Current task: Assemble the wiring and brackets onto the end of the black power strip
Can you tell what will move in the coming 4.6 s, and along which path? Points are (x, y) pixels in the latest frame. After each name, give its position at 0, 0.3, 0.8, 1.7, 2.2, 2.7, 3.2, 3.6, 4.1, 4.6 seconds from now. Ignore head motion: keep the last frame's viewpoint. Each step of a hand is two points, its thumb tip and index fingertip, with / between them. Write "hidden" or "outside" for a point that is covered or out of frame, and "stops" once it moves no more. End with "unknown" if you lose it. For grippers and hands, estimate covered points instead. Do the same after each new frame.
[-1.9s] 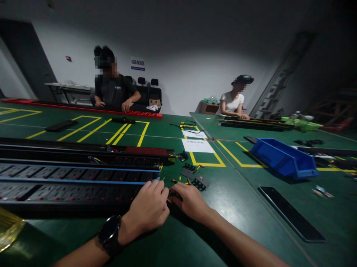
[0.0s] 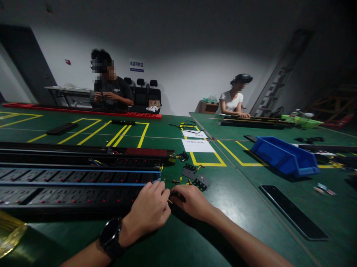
black plastic terminal bracket: (203, 183) hidden hidden (192, 186) (188, 189) (196, 185) (203, 181) stops
short yellow-green wire: (199, 182) hidden hidden (178, 183) (177, 192) (177, 189) (175, 198) (170, 198) (164, 198) (164, 199)
left hand: (165, 202)/(166, 201) (166, 202)/(166, 201) (166, 203)/(166, 201) (167, 194)/(164, 197) (167, 193)/(165, 198) (166, 192)/(165, 197) (174, 199)/(176, 197) (173, 200)/(176, 204) (172, 191)/(173, 199) (157, 175)/(160, 175)
right hand: (173, 198)/(170, 198) (191, 175)/(186, 174) (190, 184)/(187, 185) (184, 185)/(182, 185) (193, 191)/(184, 188) (187, 194)/(184, 196) (179, 201)/(180, 200) (180, 201)/(179, 197) (181, 182)/(180, 184) (179, 185)/(179, 187)

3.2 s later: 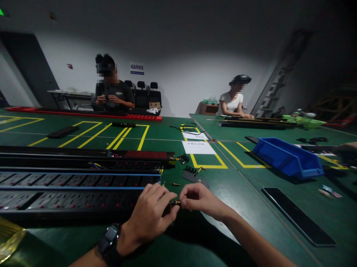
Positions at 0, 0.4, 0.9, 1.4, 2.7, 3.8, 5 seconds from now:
short yellow-green wire: (175, 202) (170, 202) (164, 202) stops
left hand: (174, 204)/(176, 201) (174, 204)/(176, 208) (173, 195)/(173, 204) (157, 179)/(160, 179) (160, 185)/(163, 179) (158, 189)/(165, 186) (159, 189)/(164, 189)
right hand: (179, 205)/(181, 204) (180, 206)/(180, 201) (182, 185)/(180, 188) (179, 188)/(179, 191) (179, 193)/(179, 194) (179, 191)/(179, 193) (181, 198)/(173, 179)

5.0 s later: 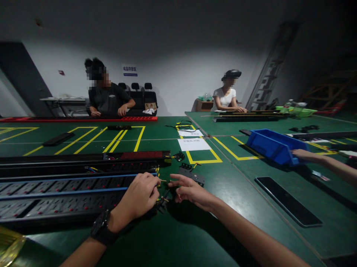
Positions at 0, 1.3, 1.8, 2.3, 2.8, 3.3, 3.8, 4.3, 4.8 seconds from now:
black plastic terminal bracket: (199, 179) (199, 179) (199, 179) (195, 181) (186, 186) (165, 188) (166, 186) stops
short wire with brass terminal: (170, 182) hidden hidden hidden (214, 170) stops
right hand: (176, 195)/(169, 176) (184, 185)/(179, 180) (206, 165)/(207, 165) (193, 187)/(199, 182) (187, 190)/(185, 188) (167, 198)/(161, 186) (173, 190)/(169, 183) (180, 188)/(175, 184) (180, 188)/(175, 183)

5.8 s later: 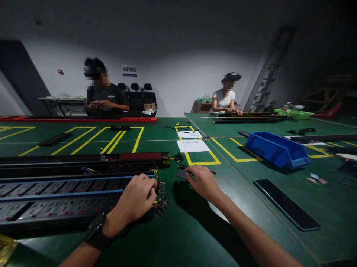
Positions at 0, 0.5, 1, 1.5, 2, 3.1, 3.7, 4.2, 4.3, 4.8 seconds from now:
black plastic terminal bracket: (162, 208) (162, 208) (162, 208) (166, 201) hidden (162, 209) stops
short wire with brass terminal: (214, 173) (204, 175) (181, 187) (173, 194) (170, 200) (165, 198) stops
left hand: (151, 189)/(155, 192) (151, 189)/(154, 192) (151, 188)/(155, 191) (164, 198)/(163, 196) (165, 199)/(167, 203) (150, 166)/(152, 169) (150, 167)/(151, 169) (155, 166)/(157, 168) (155, 166)/(156, 168) (156, 166)/(153, 167)
right hand: (188, 174)/(185, 173) (210, 175)/(203, 174) (186, 190)/(179, 189) (175, 192)/(175, 186) (173, 196)/(171, 191) (166, 175)/(156, 171) (165, 178)/(155, 172) stops

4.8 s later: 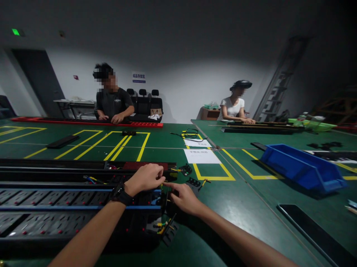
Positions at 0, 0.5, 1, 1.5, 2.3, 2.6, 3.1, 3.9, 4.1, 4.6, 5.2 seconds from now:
black plastic terminal bracket: (193, 184) (193, 184) (193, 184) (192, 184) (180, 184) (168, 185) (166, 192) stops
right hand: (173, 195)/(161, 184) (173, 195)/(161, 184) (172, 194)/(163, 191) (194, 184)/(192, 183) (187, 189)/(180, 177) (171, 190)/(166, 182) (175, 196)/(161, 179) stops

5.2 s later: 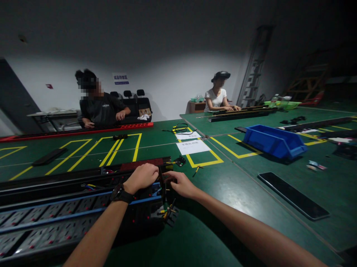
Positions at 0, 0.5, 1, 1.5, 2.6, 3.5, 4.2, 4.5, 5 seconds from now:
short yellow-green wire: (197, 170) (197, 170) (197, 170) (193, 167) (172, 165) (178, 169) stops
right hand: (173, 185)/(160, 176) (173, 182)/(165, 182) (174, 179)/(167, 180) (197, 164)/(198, 165) (177, 168)/(176, 166) (186, 160)/(182, 159) (181, 164)/(184, 165) (180, 167)/(182, 166) (174, 163)/(175, 160)

